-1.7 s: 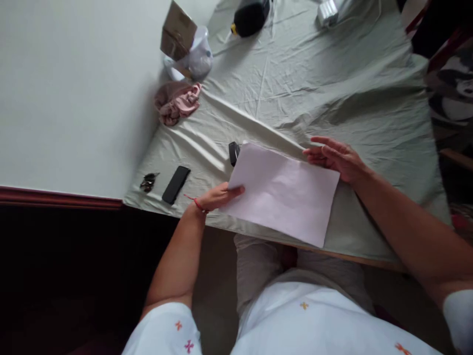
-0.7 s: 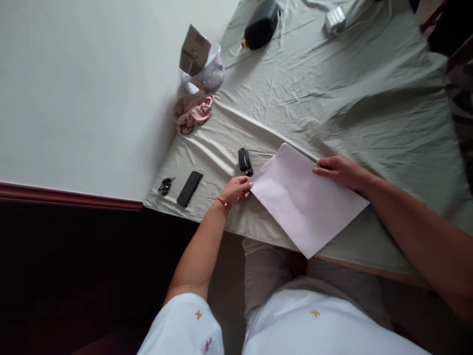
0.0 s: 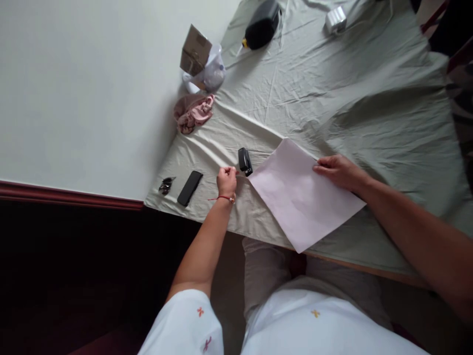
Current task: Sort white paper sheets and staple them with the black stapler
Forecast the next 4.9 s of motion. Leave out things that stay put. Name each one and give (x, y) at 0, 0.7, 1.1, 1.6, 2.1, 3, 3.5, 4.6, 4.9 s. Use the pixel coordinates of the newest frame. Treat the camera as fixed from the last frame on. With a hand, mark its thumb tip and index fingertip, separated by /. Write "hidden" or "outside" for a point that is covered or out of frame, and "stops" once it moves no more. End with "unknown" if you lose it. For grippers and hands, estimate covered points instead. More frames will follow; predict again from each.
stack of white paper sheets: (305, 195) (307, 197) (307, 197) (309, 191) (311, 193) (313, 193) (308, 185) (296, 178) (298, 178)
left hand: (237, 167)/(235, 169) (253, 160)/(248, 164) (255, 162)/(250, 168) (253, 166)/(253, 159) (248, 169)/(246, 154) (252, 171)/(254, 159) (249, 170)/(248, 156) (263, 179)/(256, 194) (259, 176)/(258, 183)
right hand: (311, 172)/(317, 176) (314, 170)/(318, 174) (313, 169)/(318, 173) (318, 167)/(320, 170) (319, 168)/(321, 172) (319, 169)/(321, 172) (321, 165)/(321, 169) (316, 164)/(323, 170) (316, 168)/(316, 167)

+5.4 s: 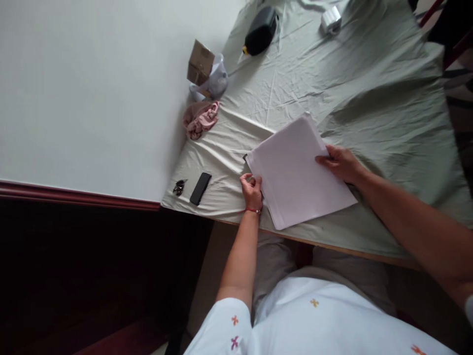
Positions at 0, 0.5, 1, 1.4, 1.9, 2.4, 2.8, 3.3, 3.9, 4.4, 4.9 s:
stack of white paper sheets: (299, 173) (299, 172) (298, 173) (297, 177) (297, 178) (299, 178) (297, 182) stops
left hand: (260, 174)/(251, 176) (261, 177)/(258, 178) (263, 175)/(260, 178) (263, 175)/(259, 179) (263, 175)/(249, 172) (261, 175)/(260, 182) (263, 176)/(261, 178) stops
right hand: (316, 160)/(317, 160) (317, 158)/(316, 157) (315, 158)/(321, 161) (314, 160)/(328, 162) (315, 159)/(322, 161) (316, 159)/(322, 161) (319, 154)/(319, 152) (321, 156)/(314, 155) (321, 157)/(313, 155) (317, 159)/(312, 159) (321, 155)/(318, 153)

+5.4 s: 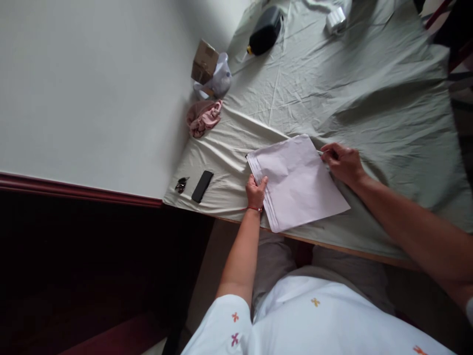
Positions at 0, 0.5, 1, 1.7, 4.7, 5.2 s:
stack of white paper sheets: (297, 183) (296, 183) (294, 183) (288, 179) (298, 184) (296, 183)
left hand: (268, 175)/(262, 175) (268, 175)/(261, 173) (266, 175)/(258, 170) (260, 175)/(254, 166) (257, 174)/(260, 178) (256, 173)/(259, 173)
right hand: (324, 156)/(319, 151) (323, 154)/(320, 148) (315, 160)/(316, 149) (312, 161)/(314, 152) (317, 159)/(323, 162) (318, 158)/(320, 163)

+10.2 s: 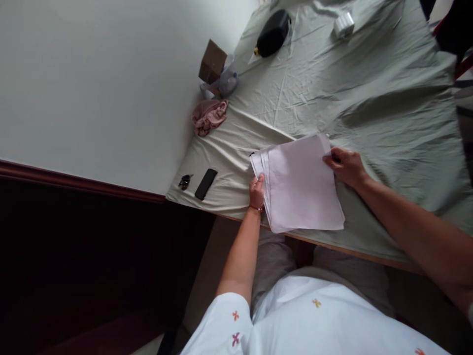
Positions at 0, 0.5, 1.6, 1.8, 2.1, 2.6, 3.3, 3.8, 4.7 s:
right hand: (324, 158)/(326, 162) (324, 157)/(329, 162) (324, 155)/(330, 160) (321, 156)/(326, 160) (321, 157)/(325, 161) (324, 157)/(326, 148) (324, 160)/(322, 156) (324, 160)/(321, 157) (316, 166)/(313, 161)

